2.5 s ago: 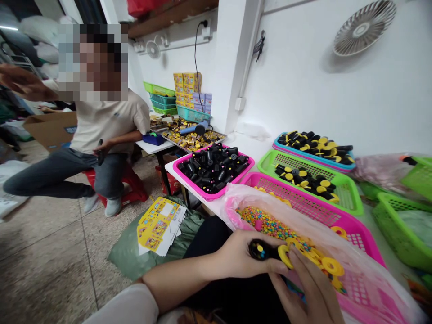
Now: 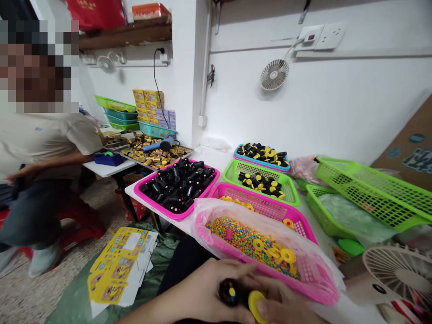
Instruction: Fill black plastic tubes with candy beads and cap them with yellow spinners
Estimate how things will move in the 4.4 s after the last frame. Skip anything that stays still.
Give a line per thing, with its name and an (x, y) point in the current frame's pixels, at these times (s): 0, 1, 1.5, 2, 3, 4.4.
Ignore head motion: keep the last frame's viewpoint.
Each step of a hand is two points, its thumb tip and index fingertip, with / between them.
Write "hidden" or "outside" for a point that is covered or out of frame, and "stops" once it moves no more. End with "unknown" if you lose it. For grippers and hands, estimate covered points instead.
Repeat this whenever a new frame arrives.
black plastic tube: (231, 292) (219, 263) (222, 252) (230, 232) (228, 255) (232, 268)
yellow spinner cap: (257, 306) hidden hidden (232, 225) (230, 246) (234, 268)
left hand: outside/(267, 282) (240, 274)/(227, 271) (238, 264)/(232, 260) (244, 240)/(241, 232) (227, 226)/(238, 229) (226, 266)/(235, 237)

